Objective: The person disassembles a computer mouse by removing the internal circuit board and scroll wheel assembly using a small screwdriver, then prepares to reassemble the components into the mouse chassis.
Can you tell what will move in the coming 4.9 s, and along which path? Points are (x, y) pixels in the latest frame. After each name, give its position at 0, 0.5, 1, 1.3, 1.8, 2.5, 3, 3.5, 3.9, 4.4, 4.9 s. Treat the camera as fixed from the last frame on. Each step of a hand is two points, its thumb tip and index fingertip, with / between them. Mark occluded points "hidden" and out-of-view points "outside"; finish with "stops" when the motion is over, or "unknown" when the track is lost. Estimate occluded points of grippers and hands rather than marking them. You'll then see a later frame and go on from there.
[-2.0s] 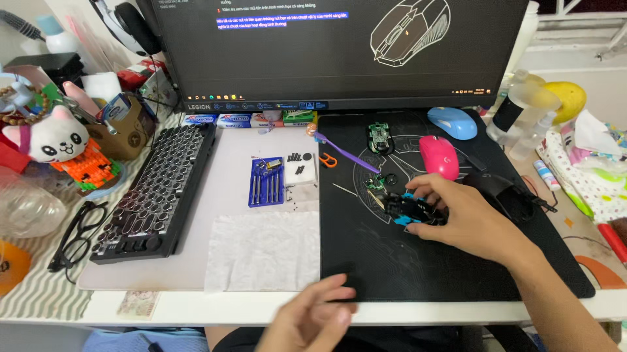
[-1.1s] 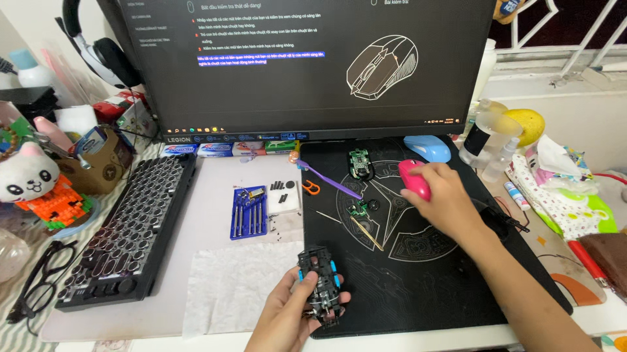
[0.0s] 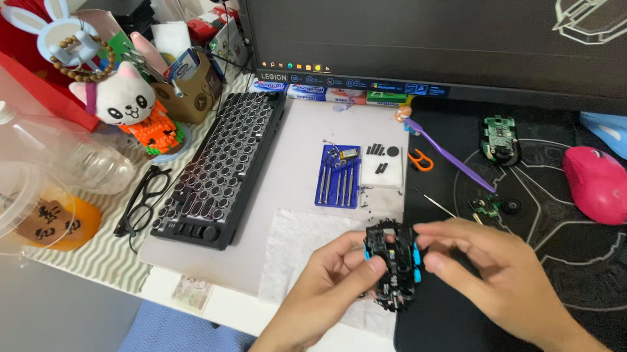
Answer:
black mouse chassis with blue side buttons: (392, 263) (379, 252) (374, 259) (374, 256) (373, 263) (378, 274) (395, 274) (396, 273) (382, 282) (374, 281) (371, 281)
small U-shaped green circuit board: (486, 206) (486, 206) (486, 206) (486, 206) (486, 206) (486, 206) (480, 190) (424, 233) (419, 236) (415, 242) (397, 265)
left hand: (381, 262)/(393, 241) (377, 250)/(384, 221) (368, 252)/(364, 240) (365, 240)/(370, 232) (370, 252)/(378, 235) (384, 277)/(382, 248) (401, 278)/(409, 250) (396, 268)/(399, 236) (371, 254)/(381, 240) (368, 256)/(358, 241) (386, 262)/(390, 256)
right hand: (430, 263)/(415, 233) (419, 262)/(414, 250) (442, 240)/(431, 234) (453, 227)/(442, 225) (550, 160)/(547, 156) (502, 207)/(490, 188) (500, 196)/(499, 183) (443, 229)/(440, 225) (438, 231)/(438, 229) (433, 237)/(431, 236) (408, 265)/(414, 258)

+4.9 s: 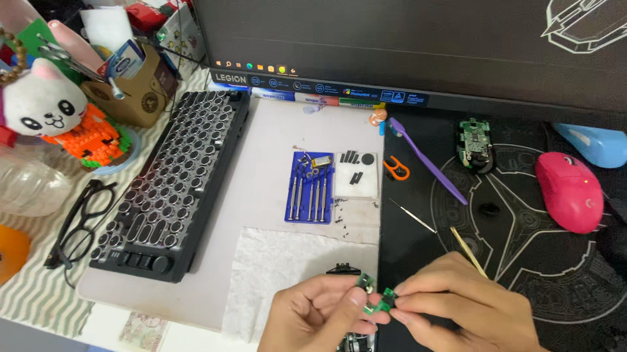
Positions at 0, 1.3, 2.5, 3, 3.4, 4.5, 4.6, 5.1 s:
small U-shaped green circuit board: (376, 295) (311, 254) (326, 259) (325, 265) stops
small silver screwdriver: (413, 216) (385, 228) (382, 247) (377, 252) (378, 254) (382, 253) (384, 253) (392, 230)
left hand: (364, 295)/(368, 284) (312, 277)/(300, 247) (324, 278)/(319, 248) (317, 285)/(316, 242) stops
right hand: (389, 309)/(397, 302) (378, 228)/(381, 225) (377, 251)/(382, 247) (373, 256)/(376, 252) (373, 259)/(376, 253) (376, 255)/(379, 249) (377, 253)/(382, 248) (386, 226)/(394, 222)

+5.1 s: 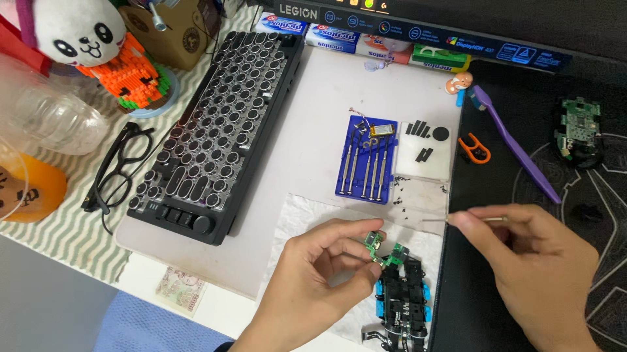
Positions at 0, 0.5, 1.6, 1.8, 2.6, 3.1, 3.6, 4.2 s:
small U-shaped green circuit board: (386, 250) (391, 252) (403, 266) (402, 266) (404, 268) (391, 253) (386, 245) (381, 241)
small silver screwdriver: (464, 219) (444, 218) (446, 248) (446, 247) (449, 245) (449, 216) (438, 214) (450, 239)
left hand: (380, 271)/(384, 227) (385, 274)/(387, 229) (394, 286)/(401, 240) (392, 287)/(400, 241) (396, 289)/(403, 245) (387, 275)/(387, 234) (384, 269)/(381, 230) (381, 264)/(373, 228)
right hand: (463, 215)/(473, 212) (441, 218)/(448, 210) (444, 251)/(448, 247) (442, 251)/(447, 247) (448, 246)/(453, 240) (448, 216)/(455, 209) (435, 213)/(443, 207) (449, 240)/(460, 239)

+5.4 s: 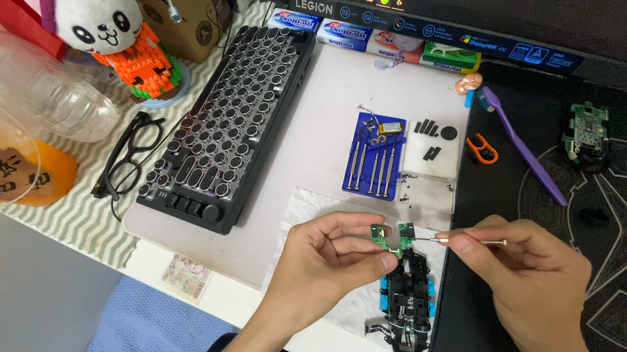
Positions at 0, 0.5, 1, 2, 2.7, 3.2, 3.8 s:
small silver screwdriver: (458, 241) (461, 242) (460, 242) (460, 247) (461, 249) (449, 262) (444, 278)
right hand: (455, 243)/(465, 239) (459, 243)/(471, 241) (457, 244)/(468, 244) (452, 248)/(463, 247) (452, 249)/(465, 246) (452, 273)/(448, 260) (452, 283)/(437, 269)

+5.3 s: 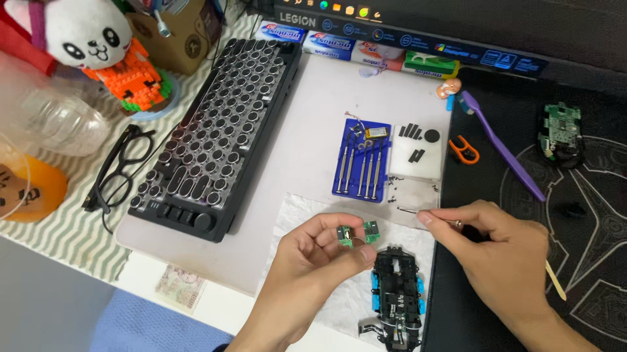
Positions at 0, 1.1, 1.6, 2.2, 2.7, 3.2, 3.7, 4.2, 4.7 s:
small U-shaped green circuit board: (358, 234) (378, 232) (382, 232) (381, 232) (381, 233) (383, 236) (362, 232) (373, 237) (415, 271)
small silver screwdriver: (430, 217) (438, 246) (430, 255) (428, 256) (428, 256) (427, 255) (451, 229) (484, 229) (487, 235)
left hand: (371, 252)/(365, 229) (376, 254)/(380, 224) (380, 255)/(386, 223) (380, 258)/(384, 223) (381, 260)/(385, 226) (381, 259)/(385, 225) (359, 247)/(356, 223) (366, 256)/(364, 228) (397, 284)/(402, 250)
right hand: (428, 215)/(431, 212) (436, 251)/(446, 249) (423, 260)/(431, 251) (426, 260)/(428, 250) (424, 260)/(427, 250) (423, 259)/(428, 250) (441, 233)/(445, 234) (461, 230)/(466, 237) (434, 299)/(442, 239)

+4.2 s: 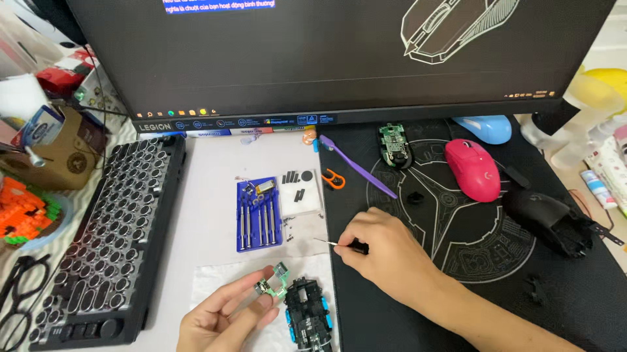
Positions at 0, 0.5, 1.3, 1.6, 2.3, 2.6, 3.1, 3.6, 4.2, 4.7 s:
small U-shaped green circuit board: (273, 282) (292, 300) (294, 304) (292, 311) (294, 304) (291, 314) (289, 319) (284, 320) (284, 324) (290, 324)
small silver screwdriver: (341, 244) (329, 251) (301, 267) stops
black scroll wheel: (415, 198) (415, 198) (415, 198) (415, 198) (415, 198) (415, 204) (328, 293) (327, 268) (294, 312) (298, 315)
left hand: (270, 301)/(265, 276) (286, 317)/(288, 285) (295, 334)/(284, 286) (301, 340)/(285, 299) (305, 324)/(292, 293) (301, 330)/(291, 297) (299, 338)/(287, 303) (295, 339)/(281, 305) (300, 338)/(287, 305) (304, 340)/(293, 304)
right hand: (340, 248)/(345, 252) (307, 317)/(293, 268) (318, 315)/(306, 281) (317, 317)/(307, 281) (431, 196)/(419, 178) (414, 214)/(402, 204) (333, 322)/(310, 285) (338, 284)/(314, 256) (301, 328)/(293, 307) (300, 328)/(291, 310)

